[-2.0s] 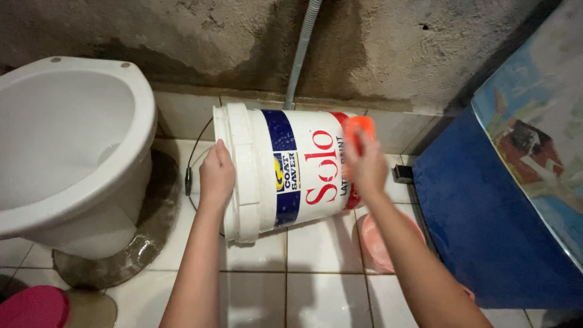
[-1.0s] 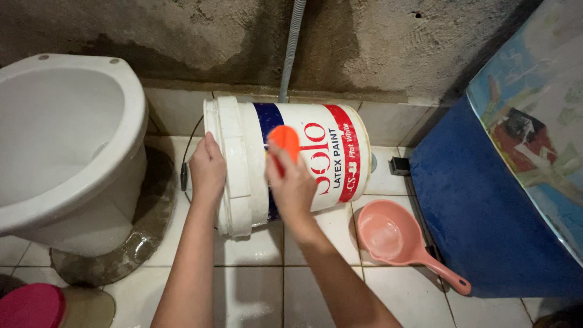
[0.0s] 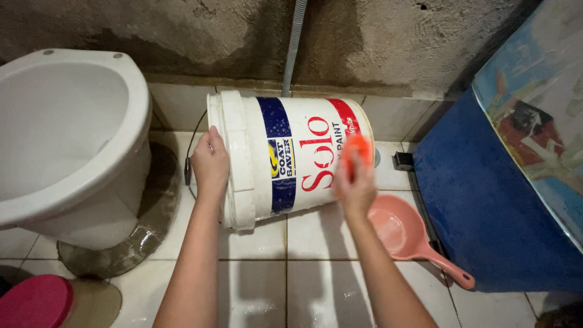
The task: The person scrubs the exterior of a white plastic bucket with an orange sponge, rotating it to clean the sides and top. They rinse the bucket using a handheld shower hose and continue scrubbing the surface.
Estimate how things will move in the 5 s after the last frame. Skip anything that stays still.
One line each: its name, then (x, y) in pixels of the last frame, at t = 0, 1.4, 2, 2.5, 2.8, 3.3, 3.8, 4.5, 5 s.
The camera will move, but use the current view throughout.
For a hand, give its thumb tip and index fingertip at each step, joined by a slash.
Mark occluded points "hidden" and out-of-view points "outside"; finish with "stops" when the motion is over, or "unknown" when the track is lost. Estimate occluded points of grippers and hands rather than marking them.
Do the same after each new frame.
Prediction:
orange scrub brush: (357, 157) (373, 129) (349, 120) (276, 140) (383, 131) (385, 145) (384, 167) stops
left hand: (214, 129)/(221, 140) (212, 131)/(217, 146) (210, 131)/(217, 146) (213, 131)/(218, 147) (214, 131)/(219, 146) (213, 129)/(218, 141) (215, 127)/(217, 135) (212, 122)/(213, 126) (209, 122)/(214, 135)
right hand: (340, 163)/(352, 149) (354, 124)/(384, 111) (338, 121)/(358, 109) (268, 154)/(285, 125) (372, 123)/(395, 117) (373, 134)/(396, 130) (369, 165)/(390, 157) (366, 163)/(389, 154) (369, 158)/(387, 152)

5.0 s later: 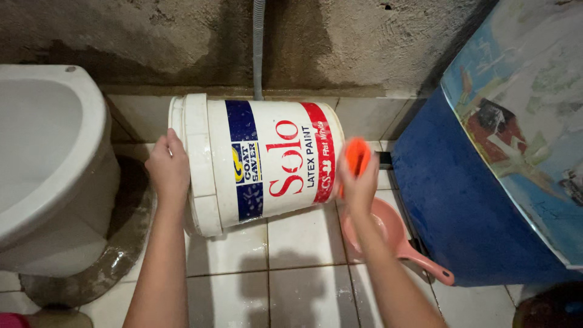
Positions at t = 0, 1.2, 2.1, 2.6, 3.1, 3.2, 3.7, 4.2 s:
white plastic paint bucket: (255, 161) (257, 163) (258, 167) (243, 176) (239, 169) (238, 169) (240, 170) (243, 179)
orange scrub brush: (355, 161) (353, 141) (308, 142) (333, 138) (226, 159) (258, 143) (254, 161) (363, 158)
left hand: (171, 133)/(179, 146) (175, 134)/(180, 149) (182, 177)/(194, 191) (146, 126)/(155, 142) (145, 117)/(144, 130) (143, 129)/(149, 136) (157, 154)/(168, 166) (154, 152)/(173, 157)
right hand: (341, 158)/(359, 150) (339, 137)/(361, 130) (293, 138)/(317, 123) (319, 135)/(343, 127) (213, 166)/(235, 144) (244, 149)/(268, 131) (243, 165)/(261, 152) (352, 149)/(368, 143)

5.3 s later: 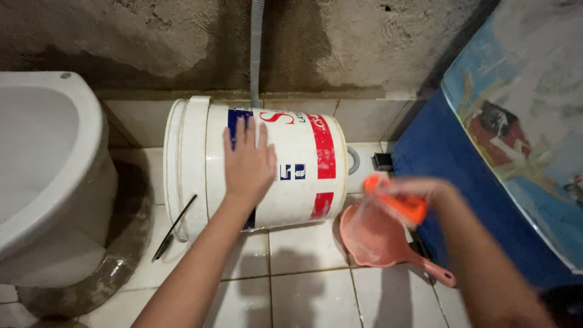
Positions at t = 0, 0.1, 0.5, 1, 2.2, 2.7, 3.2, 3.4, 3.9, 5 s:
white plastic paint bucket: (255, 169) (257, 167) (259, 162) (254, 163) (230, 163) (229, 161) (226, 161) stops
orange scrub brush: (395, 201) (394, 164) (350, 163) (348, 167) (308, 148) (309, 138) (308, 131) (282, 124) (305, 121) (317, 132)
left hand: (273, 147)/(261, 124) (289, 145)/(279, 123) (317, 146)/(308, 121) (318, 147)/(311, 122) (256, 147)/(250, 123) (258, 147)/(252, 122) (259, 148)/(251, 123) (259, 149)/(251, 123) (261, 149)/(252, 122) (269, 154)/(263, 127)
right hand: (378, 190)/(375, 198) (381, 151)/(377, 161) (336, 173)/(347, 139) (335, 174)/(354, 153) (294, 157)/(311, 134) (300, 149)/(317, 126) (296, 138)/(316, 121) (274, 133)/(292, 113) (293, 128)/(314, 110) (306, 139)/(324, 122)

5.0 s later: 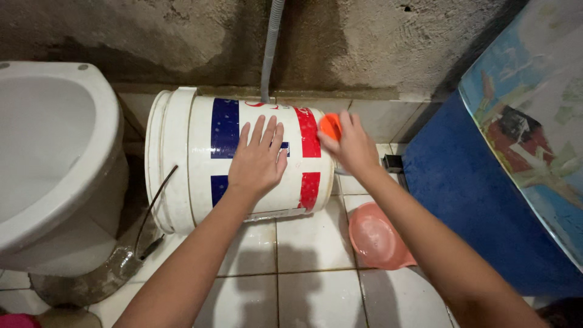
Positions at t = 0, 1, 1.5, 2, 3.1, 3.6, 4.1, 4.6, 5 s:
white plastic paint bucket: (240, 161) (239, 158) (234, 158) (235, 163) (250, 165) (265, 150) (247, 163) (242, 157) (251, 164)
orange scrub brush: (332, 129) (336, 160) (332, 125) (341, 183) (354, 145) (381, 104) (338, 130) (385, 164) (385, 219)
left hand: (284, 151)/(278, 124) (293, 157)/(292, 129) (302, 162)/(302, 134) (301, 172)/(303, 145) (159, 139)/(169, 154) (150, 159)/(171, 163) (153, 215)/(177, 210) (215, 232)/(233, 224) (226, 244)/(241, 256)
right hand: (320, 136)/(338, 120) (325, 167)/(342, 150) (318, 116)/(341, 108) (334, 177)/(345, 166) (343, 141)/(348, 139) (369, 114)/(371, 115) (329, 147)/(337, 140) (377, 152)/(375, 154) (372, 216)/(375, 203)

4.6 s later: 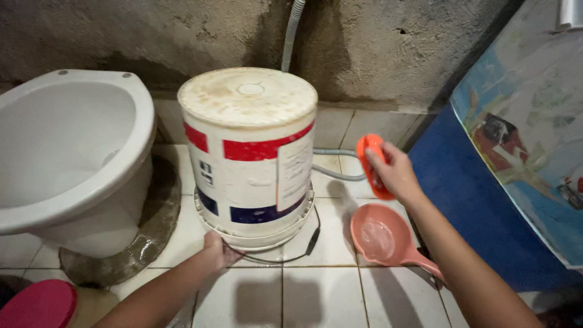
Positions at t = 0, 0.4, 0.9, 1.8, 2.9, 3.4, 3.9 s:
white plastic paint bucket: (251, 162) (259, 171) (263, 180) (270, 174) (269, 174) (271, 175) (273, 171)
orange scrub brush: (374, 164) (380, 224) (358, 237) (331, 164) (340, 156) (332, 144) (311, 122)
left hand: (223, 228)/(240, 223) (232, 243)/(245, 256) (181, 171)/(178, 176) (301, 154)/(296, 131) (302, 156)/(294, 132) (304, 156)/(296, 132) (293, 148)/(289, 129)
right hand: (367, 153)/(367, 157) (367, 220)/(371, 210) (355, 256)/(356, 236) (323, 172)/(336, 152) (322, 167)/(335, 142) (314, 158)/(329, 138) (295, 137)/(321, 123)

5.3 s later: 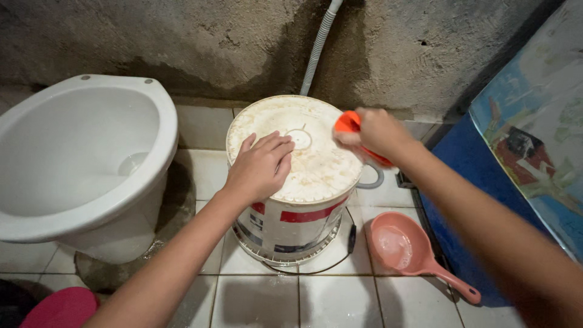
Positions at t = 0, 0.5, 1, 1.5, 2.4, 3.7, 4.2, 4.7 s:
orange scrub brush: (356, 133) (352, 145) (351, 152) (354, 150) (302, 124) (290, 109) (245, 115) (258, 111)
left hand: (286, 159)/(291, 147) (286, 159)/(291, 149) (284, 152)/(289, 148) (284, 150)/(288, 150) (287, 151)/(288, 147) (276, 146)/(274, 140) (262, 145)/(243, 132) (262, 147)/(244, 133)
right hand: (331, 142)/(352, 128) (327, 159)/(344, 140) (332, 167)/(348, 148) (334, 167)/(350, 150) (294, 139)/(318, 128) (274, 126)/(293, 92) (244, 133)/(259, 108) (253, 130)/(266, 107)

